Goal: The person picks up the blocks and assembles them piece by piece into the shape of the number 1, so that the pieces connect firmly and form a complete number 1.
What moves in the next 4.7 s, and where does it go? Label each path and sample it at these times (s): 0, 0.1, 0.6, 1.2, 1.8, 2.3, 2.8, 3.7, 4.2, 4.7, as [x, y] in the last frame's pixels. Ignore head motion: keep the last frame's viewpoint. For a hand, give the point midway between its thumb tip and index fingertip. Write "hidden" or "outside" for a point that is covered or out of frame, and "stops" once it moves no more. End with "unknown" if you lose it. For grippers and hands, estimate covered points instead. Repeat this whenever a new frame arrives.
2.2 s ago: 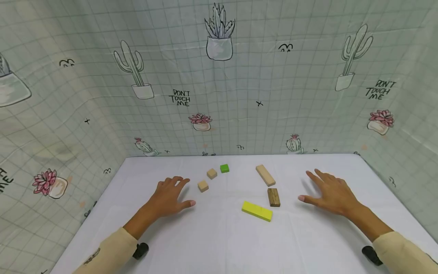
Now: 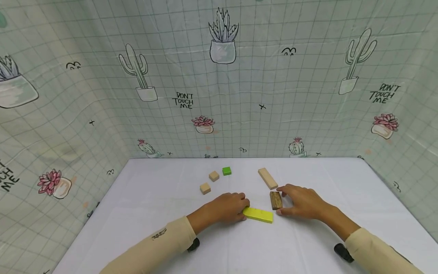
long yellow block: [258, 214] [257, 214] [251, 215] [245, 217] [240, 219] stops
left hand: [248, 212] [247, 212] [241, 215] [235, 218] [230, 219] stops

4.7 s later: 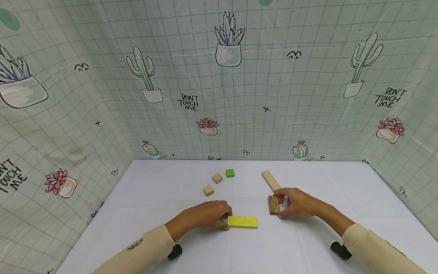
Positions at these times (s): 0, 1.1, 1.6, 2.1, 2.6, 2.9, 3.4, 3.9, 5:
long yellow block: [242, 221] [245, 222] [247, 223] [251, 225] stops
dark brown wooden block: [274, 205] [271, 206] [269, 206] [268, 206] [266, 206] [266, 206] [262, 206] [261, 206] [258, 207]
left hand: [232, 222] [234, 223] [236, 223] [240, 224] stops
right hand: [276, 204] [274, 205] [272, 205] [271, 205] [269, 205] [268, 204] [265, 204] [263, 204] [259, 205]

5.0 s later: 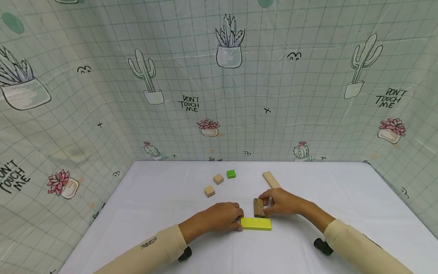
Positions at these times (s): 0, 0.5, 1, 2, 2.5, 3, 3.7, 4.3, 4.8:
right hand: [260, 205] [258, 206] [258, 205] [256, 206] [256, 207] [256, 207] [256, 208] [256, 205] [262, 195]

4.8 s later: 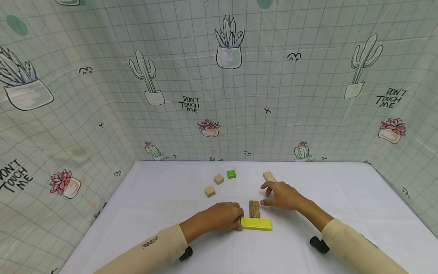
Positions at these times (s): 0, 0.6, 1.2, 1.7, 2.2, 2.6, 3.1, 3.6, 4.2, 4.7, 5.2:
right hand: [262, 195] [273, 186] [275, 187] [274, 187] [275, 183] stops

